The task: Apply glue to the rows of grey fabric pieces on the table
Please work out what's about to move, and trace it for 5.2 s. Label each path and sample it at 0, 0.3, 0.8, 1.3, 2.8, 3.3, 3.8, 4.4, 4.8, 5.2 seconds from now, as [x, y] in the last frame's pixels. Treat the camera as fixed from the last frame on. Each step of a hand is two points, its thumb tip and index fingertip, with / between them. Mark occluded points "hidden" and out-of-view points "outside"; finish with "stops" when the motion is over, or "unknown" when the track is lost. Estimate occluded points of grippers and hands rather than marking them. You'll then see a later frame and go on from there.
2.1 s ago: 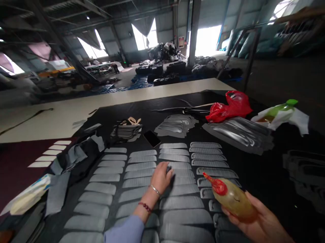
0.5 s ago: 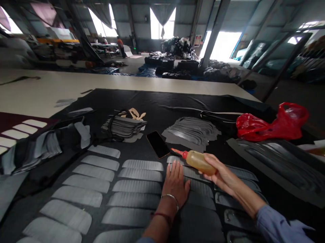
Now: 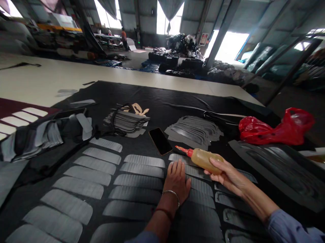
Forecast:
yellow glue squeeze bottle with red nozzle: [205, 160] [214, 167] [224, 167] [219, 169] [194, 158] [192, 160] [191, 159] [191, 160] [193, 158] [200, 159]
right hand: [209, 160]/[207, 155] [225, 161]/[215, 162] [233, 162]/[220, 163] [229, 166]/[221, 164] [197, 162]/[196, 150] [194, 164]/[192, 153] [194, 163]/[192, 153] [193, 163]/[191, 154] [196, 162]/[194, 152] [204, 164]/[201, 154]

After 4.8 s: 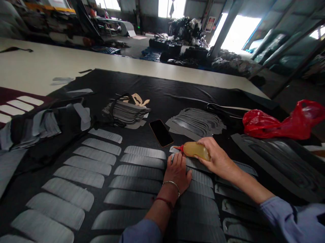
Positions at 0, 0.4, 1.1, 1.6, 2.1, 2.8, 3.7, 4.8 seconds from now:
yellow glue squeeze bottle with red nozzle: [194, 151] [202, 152] [221, 158] [233, 163] [242, 170] [238, 164] [244, 167] [201, 164]
left hand: [191, 171]/[185, 157] [191, 170]/[185, 156] [190, 170]/[185, 156] [190, 170]/[185, 156] [190, 170]/[185, 156] [189, 170]/[185, 156] [188, 169]/[187, 160] [193, 185]/[188, 169]
right hand: [198, 154]/[196, 145] [206, 156]/[204, 146] [224, 164]/[223, 153] [235, 168]/[235, 157] [245, 175]/[244, 164] [241, 167]/[247, 159] [248, 170]/[251, 161] [202, 168]/[206, 156]

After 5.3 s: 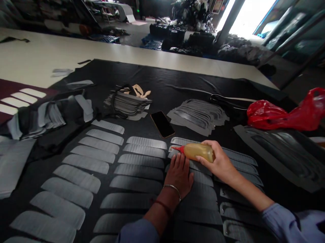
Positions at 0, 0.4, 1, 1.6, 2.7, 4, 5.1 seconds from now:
yellow glue squeeze bottle with red nozzle: [197, 152] [203, 153] [218, 157] [237, 163] [232, 163] [203, 164] [210, 166]
right hand: [199, 156]/[202, 145] [204, 156]/[207, 146] [220, 161]/[223, 151] [237, 167]/[240, 156] [234, 166]/[239, 156] [205, 169]/[210, 156] [212, 169]/[214, 158]

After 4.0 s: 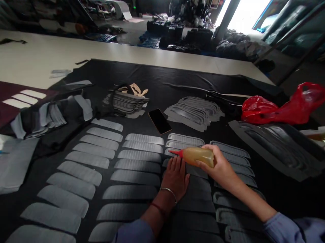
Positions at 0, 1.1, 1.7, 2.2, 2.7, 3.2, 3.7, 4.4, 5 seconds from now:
yellow glue squeeze bottle with red nozzle: [197, 157] [203, 158] [222, 165] [236, 171] [241, 177] [232, 169] [210, 163] [199, 167] [191, 165]
left hand: [189, 175]/[185, 160] [189, 174]/[185, 160] [188, 174]/[185, 160] [187, 173]/[185, 161] [187, 173]/[185, 161] [189, 180]/[188, 166] [182, 173]/[182, 162] [179, 180]/[184, 170] [180, 181]/[183, 170]
right hand: [198, 160]/[203, 149] [204, 160]/[207, 151] [223, 168]/[226, 158] [237, 175]/[241, 165] [242, 181]/[246, 169] [234, 171]/[240, 162] [211, 166]/[218, 156] [200, 171]/[205, 158] [193, 168]/[195, 157]

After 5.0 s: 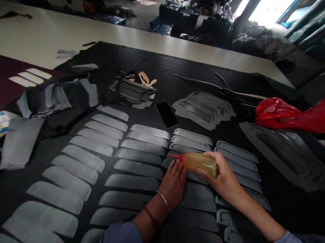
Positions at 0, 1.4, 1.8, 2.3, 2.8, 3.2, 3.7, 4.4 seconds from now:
yellow glue squeeze bottle with red nozzle: [198, 163] [235, 179] [248, 187] [257, 200] [250, 184] [248, 185] [230, 181] [199, 178]
left hand: [183, 177]/[187, 167] [193, 181]/[193, 167] [192, 181]/[193, 167] [191, 181]/[193, 167] [192, 182]/[193, 168] [192, 183]/[193, 172] [194, 194]/[193, 177] [193, 196]/[190, 179]
right hand: [200, 167]/[204, 156] [237, 183]/[242, 172] [249, 191]/[255, 181] [259, 205]/[265, 193] [255, 187]/[260, 179] [252, 189]/[256, 179] [231, 186]/[238, 174] [201, 182]/[205, 170]

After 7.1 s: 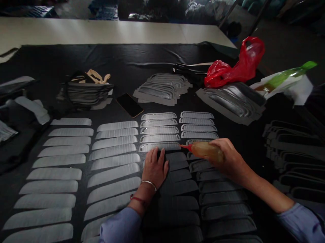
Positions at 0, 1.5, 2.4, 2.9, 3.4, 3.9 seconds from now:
yellow glue squeeze bottle with red nozzle: [205, 151] [175, 159] [171, 158] [186, 159] [201, 160] [212, 166]
left hand: [166, 161]/[164, 150] [170, 176]/[166, 163] [169, 174]/[166, 163] [172, 174]/[169, 161] stops
right hand: [209, 155]/[209, 145] [177, 163]/[180, 149] [176, 161]/[173, 150] [191, 163]/[187, 152] [204, 165]/[204, 153] [215, 173]/[217, 161]

